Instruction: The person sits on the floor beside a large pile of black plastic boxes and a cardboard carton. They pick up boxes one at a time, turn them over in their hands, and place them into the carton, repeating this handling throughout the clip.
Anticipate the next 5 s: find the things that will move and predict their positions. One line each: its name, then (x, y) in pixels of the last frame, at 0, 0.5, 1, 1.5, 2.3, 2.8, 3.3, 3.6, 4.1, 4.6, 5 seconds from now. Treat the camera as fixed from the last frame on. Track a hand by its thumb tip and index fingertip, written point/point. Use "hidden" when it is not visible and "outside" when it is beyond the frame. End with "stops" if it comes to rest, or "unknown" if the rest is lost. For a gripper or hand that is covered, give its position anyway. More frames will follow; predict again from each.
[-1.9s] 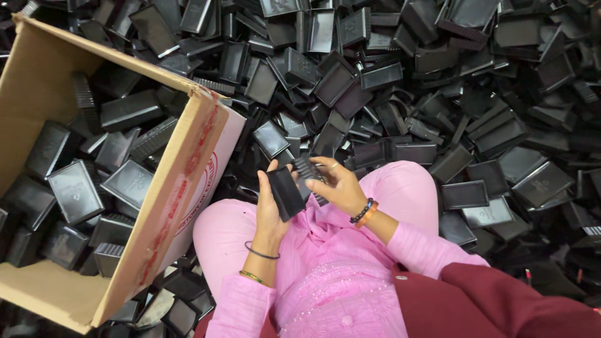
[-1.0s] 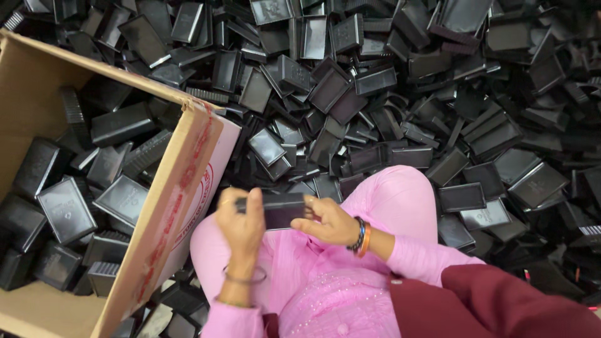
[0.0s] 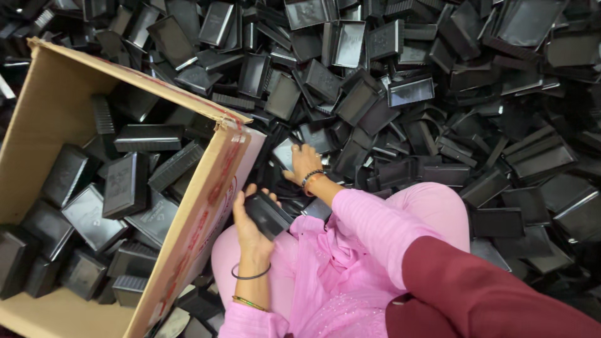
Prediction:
black embossed plastic box: (286, 154) (302, 206) (130, 221) (75, 162) stops
black plastic box half: (268, 215) (295, 207) (130, 224) hidden hidden hidden hidden hidden hidden hidden hidden
black embossed plastic box: hidden hidden hidden (318, 197) (315, 177) (307, 204) (228, 220) (147, 161) stops
black embossed plastic box: hidden hidden hidden hidden hidden hidden hidden hidden (288, 205) (309, 195) (320, 188)
left hand: (238, 198)/(253, 186) (264, 191)/(285, 175) (54, 240)/(108, 177) (304, 181)/(302, 179) (312, 178)/(318, 176) (259, 175)/(292, 166) (170, 224)/(182, 210) (266, 195)/(257, 185) (278, 191)/(280, 178) (294, 177)/(297, 172) (287, 178)/(307, 165)
right hand: (282, 169)/(296, 144) (306, 224)/(303, 196) (314, 172)/(314, 154) (318, 203)/(318, 192) (331, 200)/(345, 161) (318, 228)/(315, 194) (314, 193)/(310, 177) (323, 118)/(323, 118) (318, 150)/(314, 138) (317, 212)/(317, 189) (323, 204)/(326, 181)

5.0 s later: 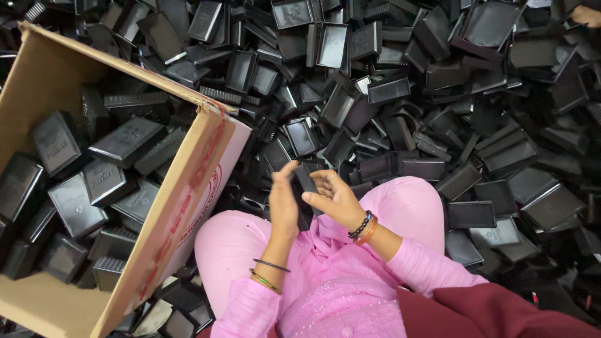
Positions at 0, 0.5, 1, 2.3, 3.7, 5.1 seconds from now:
black embossed plastic box: (306, 186) (298, 191) (251, 202) (59, 132) stops
black plastic box: hidden hidden hidden (302, 199) (311, 207) (290, 210)
left hand: (272, 171)/(292, 161) (294, 185)/(284, 166) (252, 197)/(242, 165) (265, 178)/(301, 180) (250, 191)/(272, 192) (249, 191)/(273, 175)
right hand: (307, 199)/(310, 177) (299, 212)/(303, 186) (302, 207)/(297, 198) (314, 210)/(303, 180) (340, 191)/(342, 183) (290, 225)/(289, 194)

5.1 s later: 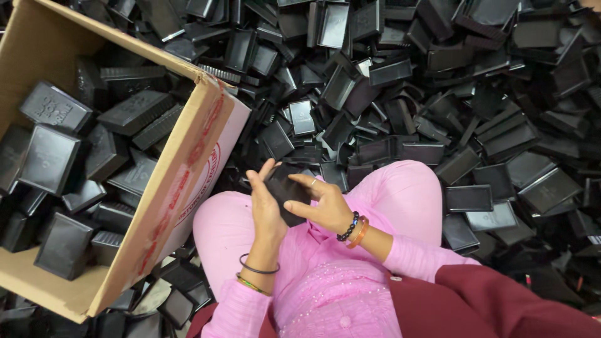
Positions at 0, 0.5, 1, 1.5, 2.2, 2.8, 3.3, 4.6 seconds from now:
black plastic box: (289, 192) (281, 196) (53, 133) (53, 133) hidden hidden hidden hidden
black plastic box with ribbed side: hidden hidden hidden (273, 182) (288, 179) (285, 194) (125, 142) (125, 142)
left hand: (248, 176)/(272, 160) (277, 182)/(272, 164) (253, 156)/(272, 152) (260, 179)/(257, 165) (251, 161)/(282, 153) (237, 167)/(249, 173) (276, 165)/(268, 156) (280, 155)/(295, 157)
right hand: (289, 209)/(288, 179) (297, 198)/(292, 189) (322, 93)/(333, 101) (322, 120)/(326, 114) (297, 189)/(298, 161) (300, 213)/(297, 197) (323, 146)/(331, 145) (303, 182)/(307, 153)

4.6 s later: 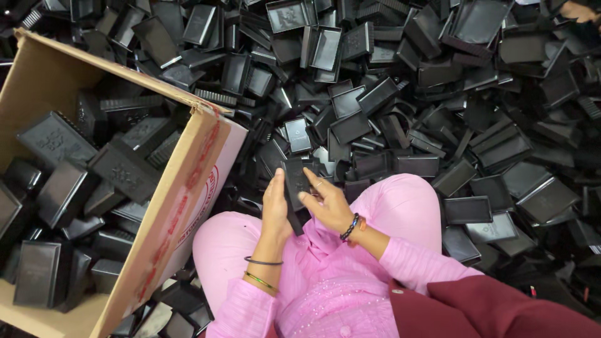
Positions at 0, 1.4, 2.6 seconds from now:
black embossed plastic box: (300, 186) (67, 199) hidden
black embossed plastic box: hidden (339, 153) (299, 193)
left hand: (277, 172)/(293, 174) (252, 198)/(227, 185) (266, 179)/(292, 177)
right hand: (301, 198)/(305, 169) (324, 175)/(329, 175) (302, 210)/(306, 176)

